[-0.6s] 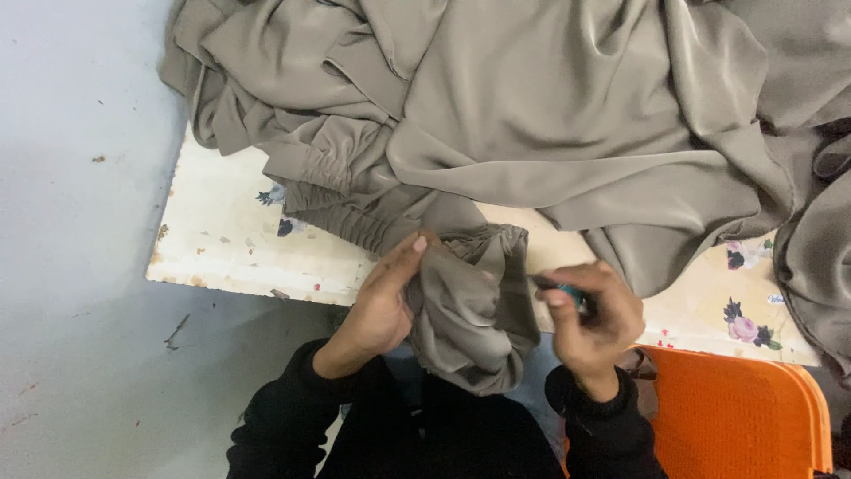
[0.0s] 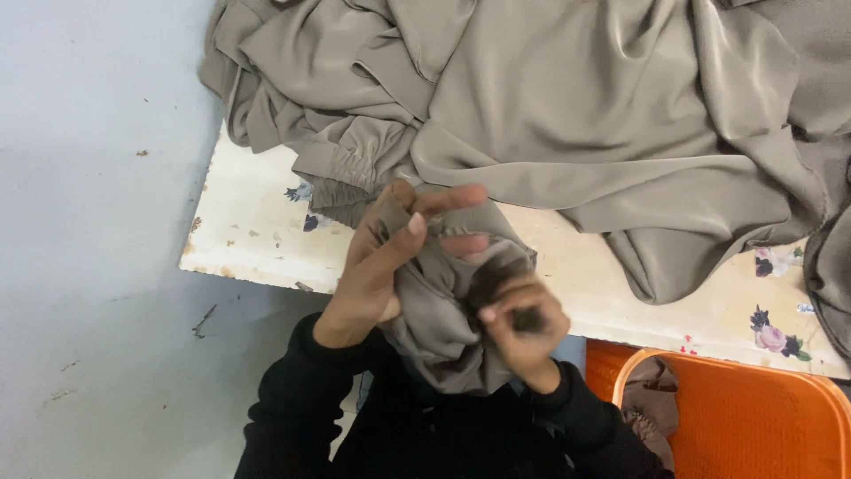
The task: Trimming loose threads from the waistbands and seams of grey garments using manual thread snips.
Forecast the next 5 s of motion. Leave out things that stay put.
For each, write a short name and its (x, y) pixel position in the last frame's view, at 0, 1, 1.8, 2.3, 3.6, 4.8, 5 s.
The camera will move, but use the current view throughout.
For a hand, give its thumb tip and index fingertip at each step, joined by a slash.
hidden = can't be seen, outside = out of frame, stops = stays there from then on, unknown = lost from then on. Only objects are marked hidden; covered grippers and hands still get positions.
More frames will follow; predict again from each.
teal and black thread snips: (524, 319) (639, 260) (551, 322) (610, 308) (576, 320) (543, 363) (545, 360)
grey garment with gathered elastic band: (445, 286) (494, 299) (491, 286) (510, 299) (503, 293) (484, 296) (487, 296)
left hand: (419, 220)/(416, 219) (517, 260)/(502, 274) (539, 287)/(530, 272) (511, 288)/(520, 250) (505, 291)/(524, 252) (472, 315)/(468, 308) (468, 323)/(465, 316)
right hand: (480, 298)/(490, 300) (606, 239)/(606, 245) (517, 305)/(529, 296) (574, 304)/(575, 311) (544, 334)/(552, 297) (568, 321)/(558, 335) (577, 324)/(560, 333)

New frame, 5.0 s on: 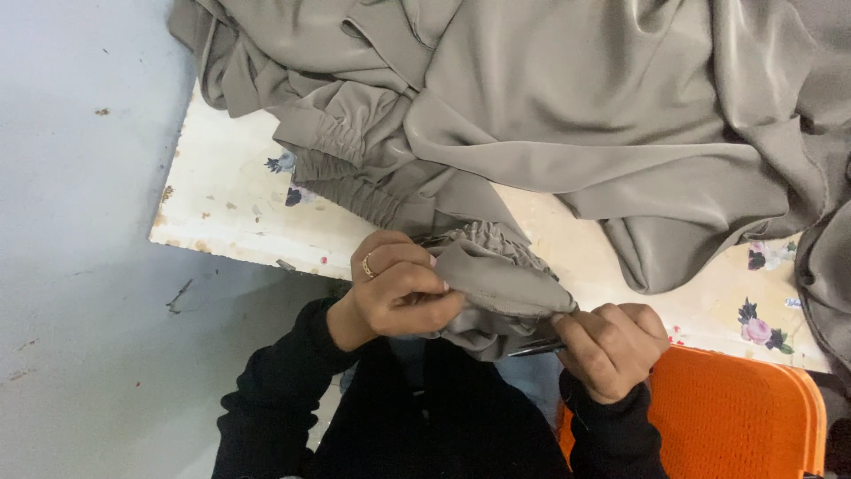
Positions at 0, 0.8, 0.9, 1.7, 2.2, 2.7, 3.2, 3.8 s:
teal and black thread snips: (540, 347) (592, 341) (564, 320) (543, 278) (531, 325) (593, 291) (556, 319) (590, 315)
grey garment with gathered elastic band: (484, 279) (488, 275) (492, 271) (469, 257) (460, 267) (472, 280) (467, 272) (463, 273)
left hand: (465, 309)/(461, 301) (487, 288)/(471, 306) (488, 289)/(477, 307) (454, 270)/(437, 214) (465, 311)/(499, 331) (513, 338)/(526, 311) (500, 307)/(506, 303) (423, 258)/(437, 255)
right hand: (576, 311)/(557, 320) (548, 317)/(568, 305) (529, 318)/(569, 294) (528, 253)/(533, 259) (520, 288)/(532, 294) (569, 347)/(596, 272) (542, 314)/(568, 304) (566, 307)/(585, 294)

